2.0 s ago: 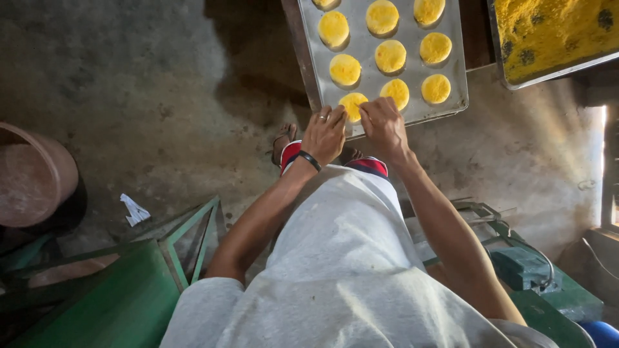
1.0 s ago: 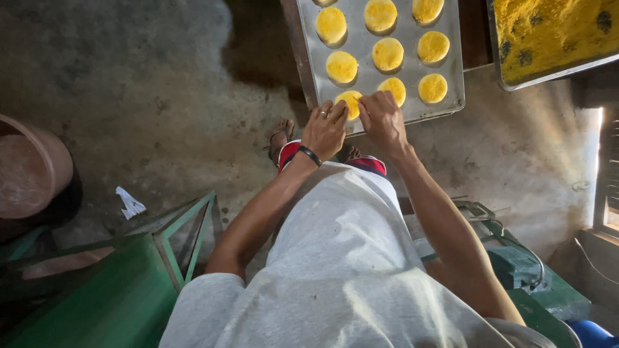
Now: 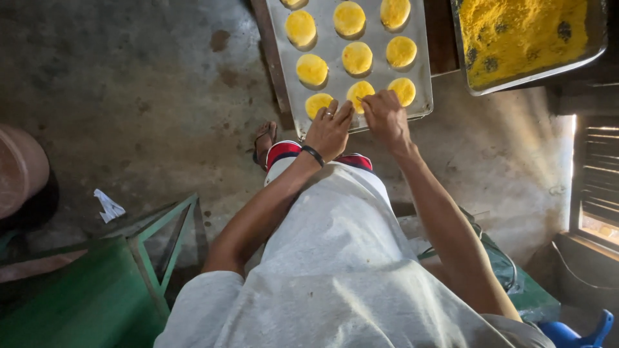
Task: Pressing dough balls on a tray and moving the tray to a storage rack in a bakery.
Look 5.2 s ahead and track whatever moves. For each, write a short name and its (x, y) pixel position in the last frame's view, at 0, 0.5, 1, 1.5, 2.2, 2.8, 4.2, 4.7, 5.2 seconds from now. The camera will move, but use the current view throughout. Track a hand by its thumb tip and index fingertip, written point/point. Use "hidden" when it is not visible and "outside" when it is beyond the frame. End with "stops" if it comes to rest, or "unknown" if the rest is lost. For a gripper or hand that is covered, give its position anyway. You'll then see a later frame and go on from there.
small metal scoring blade: (360, 99) (369, 107) (363, 96) (357, 87) (415, 100) (398, 92) (420, 95) (344, 71) (291, 64)
left hand: (345, 127)/(354, 112) (345, 128)/(355, 111) (348, 124)/(359, 104) (349, 118)/(361, 99) (367, 134)/(375, 116) (388, 121)/(398, 104) (392, 117)/(403, 96) (303, 103)/(299, 81) (291, 92)/(293, 73)
right hand: (362, 101)/(361, 100) (370, 109)/(371, 110) (363, 98)/(364, 99) (358, 89)/(361, 91) (416, 101)/(417, 99) (398, 94)/(400, 93) (421, 101)/(424, 100) (344, 74)/(344, 73) (291, 66)/(295, 65)

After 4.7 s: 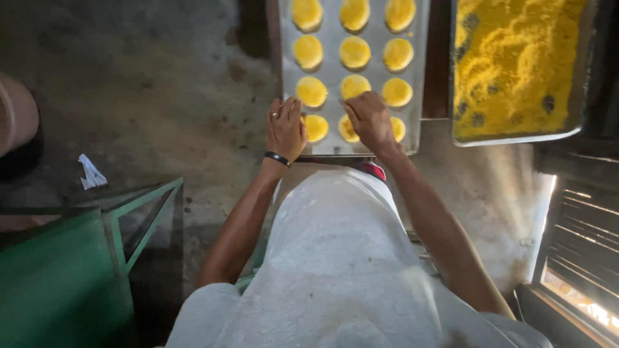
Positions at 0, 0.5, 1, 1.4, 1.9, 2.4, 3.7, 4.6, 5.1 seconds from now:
small metal scoring blade: (343, 102) (297, 83) (307, 82) (316, 90) (321, 89) (347, 81) (355, 74) (390, 85) (391, 79)
left hand: (301, 121)/(301, 101) (292, 108)/(297, 92) (299, 105)/(297, 91) (300, 105)/(301, 88) (303, 107)/(305, 84) (338, 107)/(346, 100) (341, 101)/(348, 92) (378, 113)/(389, 102) (374, 106)/(389, 96)
right hand: (343, 104)/(343, 104) (296, 85)/(300, 85) (307, 86)/(310, 86) (318, 93)/(321, 93) (319, 95)/(324, 94) (349, 84)/(351, 82) (355, 77)/(356, 80) (391, 85)/(393, 86) (392, 81)/(394, 82)

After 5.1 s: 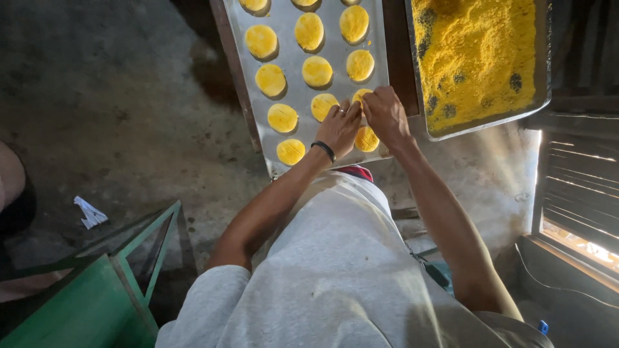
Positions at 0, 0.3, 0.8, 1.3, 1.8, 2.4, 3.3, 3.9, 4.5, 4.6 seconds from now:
small metal scoring blade: (361, 99) (378, 105) (388, 104) (278, 81) (253, 79) (256, 73) (319, 79) (321, 81) (320, 70) (312, 63)
left hand: (350, 128)/(362, 115) (352, 127)/(363, 112) (361, 123)/(363, 103) (270, 108)/(261, 89) (255, 106)/(254, 89) (261, 101)/(262, 85) (280, 104)/(282, 85) (301, 105)/(311, 89) (304, 101)/(312, 87) (305, 101)/(312, 83)
right hand: (362, 100)/(365, 100) (378, 111)/(380, 110) (386, 109)/(386, 107) (280, 83)/(281, 78) (252, 80)/(255, 81) (255, 75)/(261, 76) (318, 80)/(321, 79) (320, 82)/(323, 82) (317, 71)/(321, 73) (313, 67)/(318, 69)

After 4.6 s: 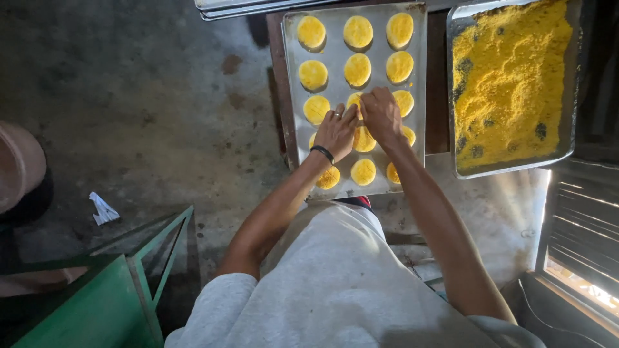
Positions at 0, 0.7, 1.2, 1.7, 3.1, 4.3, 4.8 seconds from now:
small metal scoring blade: (360, 97) (395, 106) (401, 100) (402, 94) (296, 72) (308, 68) (361, 81)
left hand: (350, 131)/(359, 115) (378, 134)/(390, 119) (391, 128)/(401, 114) (390, 129)/(400, 111) (292, 103)/(298, 85) (298, 94)/(305, 73) (321, 105)/(333, 85)
right hand: (360, 100)/(364, 102) (396, 107)/(397, 106) (402, 104)/(404, 106) (403, 98)/(406, 100) (295, 73)/(299, 74) (306, 68)/(312, 70) (361, 84)/(361, 81)

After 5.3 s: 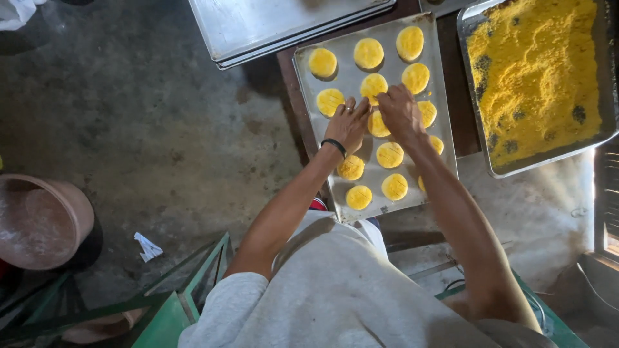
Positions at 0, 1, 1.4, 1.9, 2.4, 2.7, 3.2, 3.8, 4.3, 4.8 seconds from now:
small metal scoring blade: (375, 98) (377, 83) (435, 80) (416, 80) (410, 75) (424, 74) (440, 69) (305, 62) (321, 61) (333, 63)
left hand: (356, 128)/(371, 110) (352, 129)/(363, 105) (378, 125)/(387, 99) (411, 112)/(420, 90) (412, 109)/(415, 83) (414, 107)/(418, 80) (405, 110)/(406, 79) (307, 91)/(305, 72) (300, 89)/(299, 71) (302, 84)/(303, 64)
right hand: (377, 100)/(380, 101) (376, 85)/(380, 87) (433, 84)/(437, 82) (418, 83)/(419, 84) (412, 78)/(414, 77) (425, 79)/(430, 81) (440, 69)/(441, 69) (304, 63)/(309, 62) (320, 68)/(325, 66) (333, 67)/(336, 66)

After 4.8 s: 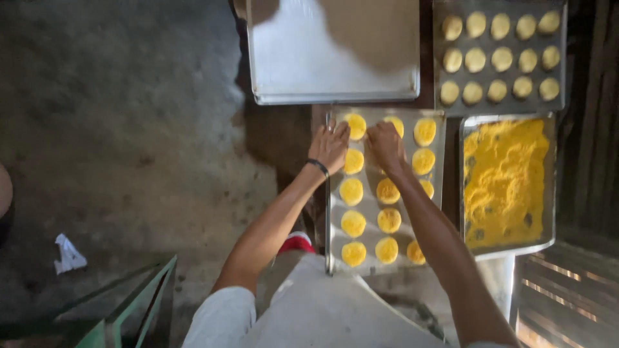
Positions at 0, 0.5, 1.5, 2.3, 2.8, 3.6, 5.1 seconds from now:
small metal scoring blade: (367, 131) (375, 129) (391, 126) (418, 142) (419, 130) (432, 127) (430, 230)
left hand: (345, 145)/(349, 128) (346, 145)/(351, 126) (379, 149)/(389, 137) (383, 153)/(394, 135) (404, 159)/(416, 146) (412, 155)/(423, 138) (298, 273)/(286, 258)
right hand: (366, 135)/(368, 135) (375, 134)/(376, 131) (391, 126)/(391, 126) (418, 146)/(416, 144) (419, 131)/(419, 131) (430, 131)/(432, 134) (437, 238)/(437, 237)

